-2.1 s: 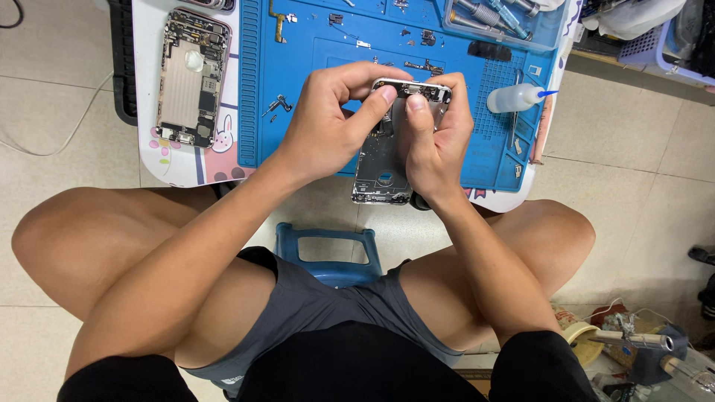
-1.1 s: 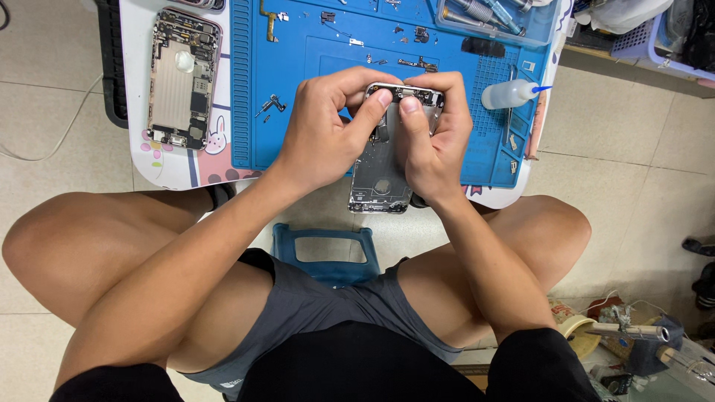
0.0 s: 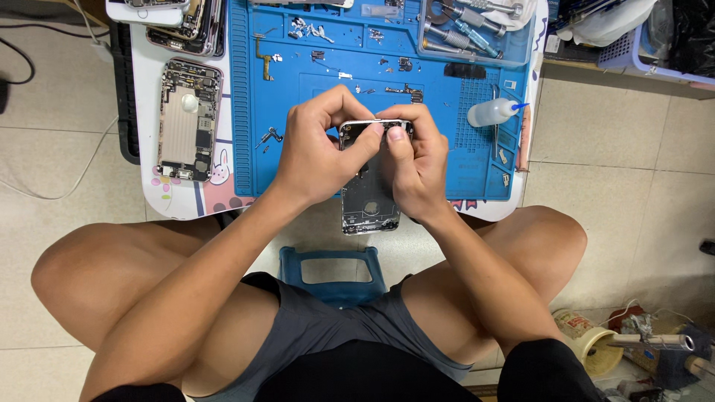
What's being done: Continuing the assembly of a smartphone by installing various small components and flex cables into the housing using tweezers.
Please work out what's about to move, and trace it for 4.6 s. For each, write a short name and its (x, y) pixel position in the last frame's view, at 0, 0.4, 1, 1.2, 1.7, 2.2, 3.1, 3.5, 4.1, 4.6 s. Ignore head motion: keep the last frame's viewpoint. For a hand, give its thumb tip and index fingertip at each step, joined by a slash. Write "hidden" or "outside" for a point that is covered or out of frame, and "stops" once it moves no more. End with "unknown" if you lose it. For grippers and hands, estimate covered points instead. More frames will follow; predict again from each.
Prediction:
silver smartphone rear housing: (374, 176) (366, 180) (362, 173) (362, 173) (363, 180) (366, 185) (360, 192) (362, 193) (362, 187) (371, 198)
left hand: (377, 126)/(375, 119) (372, 122)/(367, 121) (379, 126)/(368, 119) (377, 123)/(366, 118) (364, 114)/(347, 133) (366, 121)/(362, 129) (355, 128)/(353, 139) (357, 127)/(348, 141) (364, 123)/(368, 130) (374, 122)/(378, 127)
right hand: (399, 126)/(381, 116) (397, 128)/(373, 113) (392, 136)/(378, 108) (392, 134)/(379, 106) (379, 134)/(366, 108) (380, 138)/(367, 112) (374, 143)/(359, 115) (375, 141)/(359, 122) (382, 138)/(368, 112) (395, 135)/(372, 108)

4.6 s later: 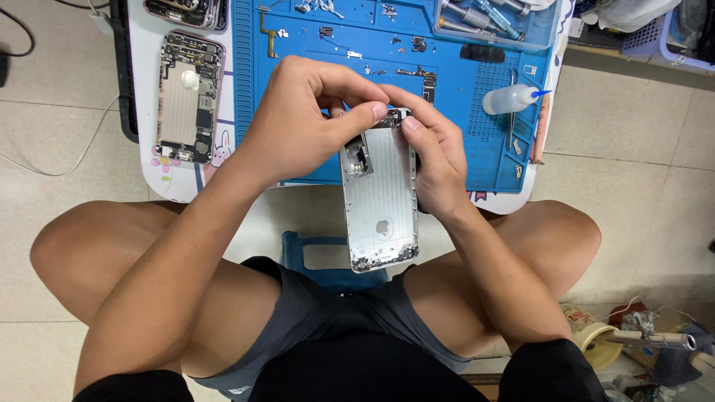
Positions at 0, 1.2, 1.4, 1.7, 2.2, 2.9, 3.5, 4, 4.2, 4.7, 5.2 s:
silver smartphone rear housing: (379, 188) (389, 175) (391, 172) (388, 175) (388, 182) (384, 178) (388, 178) (384, 146) (387, 154) (377, 154) (370, 156)
left hand: (385, 106)/(390, 111) (405, 123)/(406, 121) (404, 122)/(406, 120) (404, 122)/(405, 120) (400, 117)/(403, 113) (398, 118)/(402, 113) (408, 122)/(406, 122) (402, 112)/(399, 63) (415, 139)/(413, 86) (396, 120)/(392, 113) (390, 118)/(388, 119)
right hand: (407, 121)/(383, 91) (411, 125)/(397, 132) (417, 128)/(397, 125) (419, 126)/(395, 123) (412, 122)/(393, 124) (407, 126)/(393, 121) (416, 127)/(401, 129) (423, 100)/(411, 74) (420, 108)/(424, 69) (549, 111)/(543, 104) (513, 113)/(513, 116)

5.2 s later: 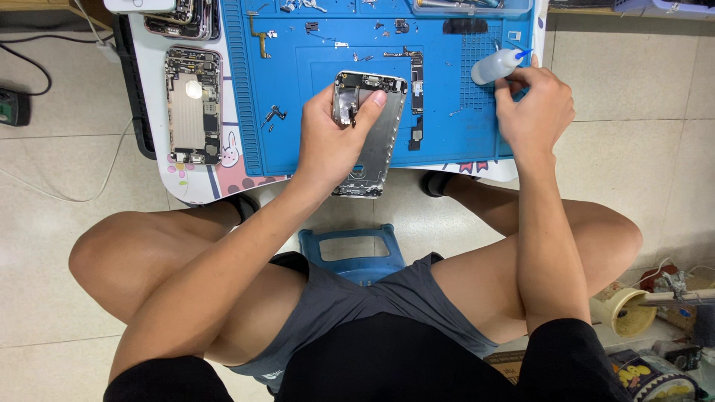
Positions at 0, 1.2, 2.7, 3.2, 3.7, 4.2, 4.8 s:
silver smartphone rear housing: (366, 135) (364, 154) (368, 158) (368, 155) (374, 151) (368, 153) (377, 151)
curved metal tweezers: (499, 89) (404, 111) (397, 112) (400, 108) (407, 107) (404, 109) (412, 102)
left hand: (380, 96)/(379, 99) (377, 113)/(371, 132) (375, 109)/(372, 132) (379, 107)/(369, 140) (385, 108)/(373, 92) (376, 105)/(374, 96) (413, 138)/(384, 88)
right hand: (503, 81)/(504, 84) (411, 114)/(410, 107) (408, 114)/(397, 111) (409, 107)/(402, 107) (413, 109)/(414, 106) (408, 108)/(402, 109) (415, 102)/(411, 100)

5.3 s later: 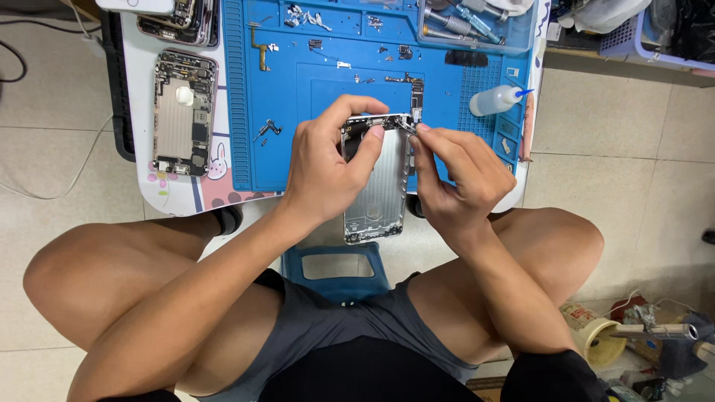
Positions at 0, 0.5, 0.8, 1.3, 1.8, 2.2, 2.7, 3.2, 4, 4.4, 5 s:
silver smartphone rear housing: (377, 179) (375, 173) (381, 174) (374, 175) (366, 178) (368, 172) (361, 178) (363, 182) (357, 184) (353, 187) (353, 189)
curved metal tweezers: (413, 132) (414, 130) (420, 127) (416, 133) (412, 130) (409, 133) (406, 137) (414, 144) (418, 145) (414, 146) (411, 148)
left hand: (375, 134)/(386, 117) (365, 124)/(387, 114) (372, 120)/(389, 113) (374, 116)/(387, 114) (369, 118)/(379, 123) (382, 124)/(368, 129) (378, 124)/(355, 136) (385, 133)/(365, 143) (382, 135)/(363, 144) (380, 141)/(363, 145) (380, 144)/(378, 146)
right hand: (416, 130)/(411, 129) (417, 129)/(412, 127) (421, 124)/(419, 123) (422, 130)/(416, 129) (413, 129)/(409, 129) (410, 133)/(413, 131) (405, 136)/(410, 136) (414, 144)/(420, 141) (419, 141)/(421, 140) (415, 144)/(418, 141) (415, 146)/(418, 146)

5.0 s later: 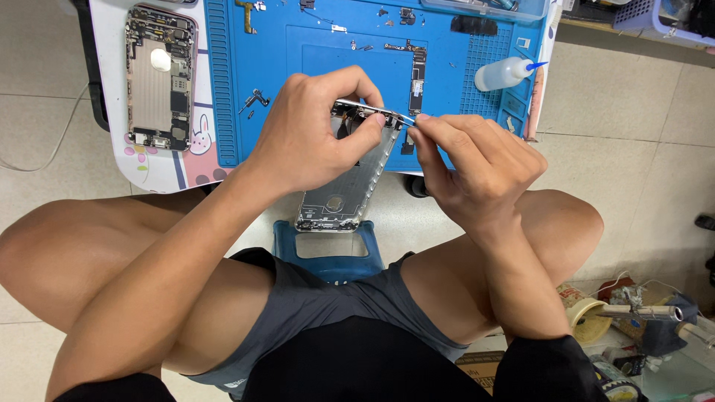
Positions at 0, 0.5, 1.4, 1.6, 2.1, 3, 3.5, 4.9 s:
silver smartphone rear housing: (347, 168) (351, 168) (352, 170) (352, 170) (352, 173) (352, 173) (352, 174) (378, 169)
curved metal tweezers: (412, 124) (410, 124) (418, 125) (422, 127) (416, 124) (416, 120) (407, 119) (441, 124)
left hand: (378, 118)/(376, 120) (380, 115)/(387, 117) (382, 113)/(391, 118) (382, 116)/(391, 121) (383, 118)/(392, 121) (378, 118)/(387, 121) (376, 118)/(387, 116) (393, 111)/(400, 115)
right hand: (417, 121)/(420, 121) (414, 131)/(416, 116) (417, 124)/(420, 114) (423, 124)/(425, 117) (418, 122)/(418, 115) (413, 118)/(416, 108) (411, 119)/(412, 112) (412, 117)/(421, 102)

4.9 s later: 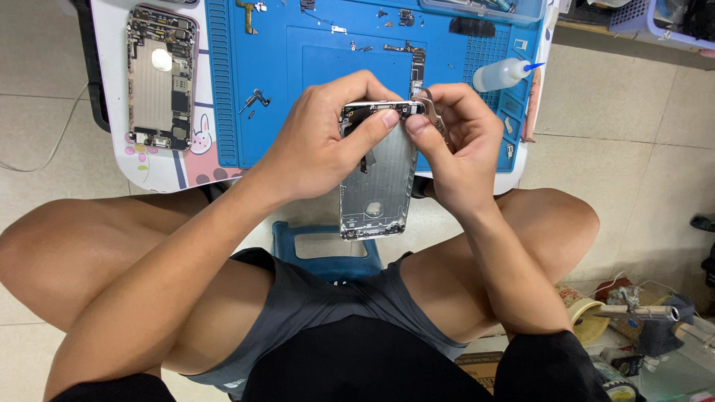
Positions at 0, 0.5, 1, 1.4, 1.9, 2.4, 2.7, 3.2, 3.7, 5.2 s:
curved metal tweezers: (440, 125) (444, 128) (443, 127) (438, 125) (432, 131) (429, 128) (431, 127) (439, 128) (432, 135) (429, 140)
left hand: (394, 112)/(400, 115) (389, 119)/(403, 118) (390, 115)/(404, 112) (390, 109)/(395, 94) (385, 112)/(392, 102) (386, 113)/(394, 103) (391, 114)/(397, 104) (382, 105)/(394, 99) (377, 106)/(388, 105) (381, 101)/(388, 94)
right hand: (412, 118)/(421, 103) (420, 124)/(420, 105) (420, 121)/(423, 100) (417, 120)/(419, 101) (403, 116)/(408, 104) (404, 115)/(408, 105) (405, 112)/(410, 104) (413, 104)/(417, 99) (406, 109)/(412, 102) (402, 116)/(395, 99)

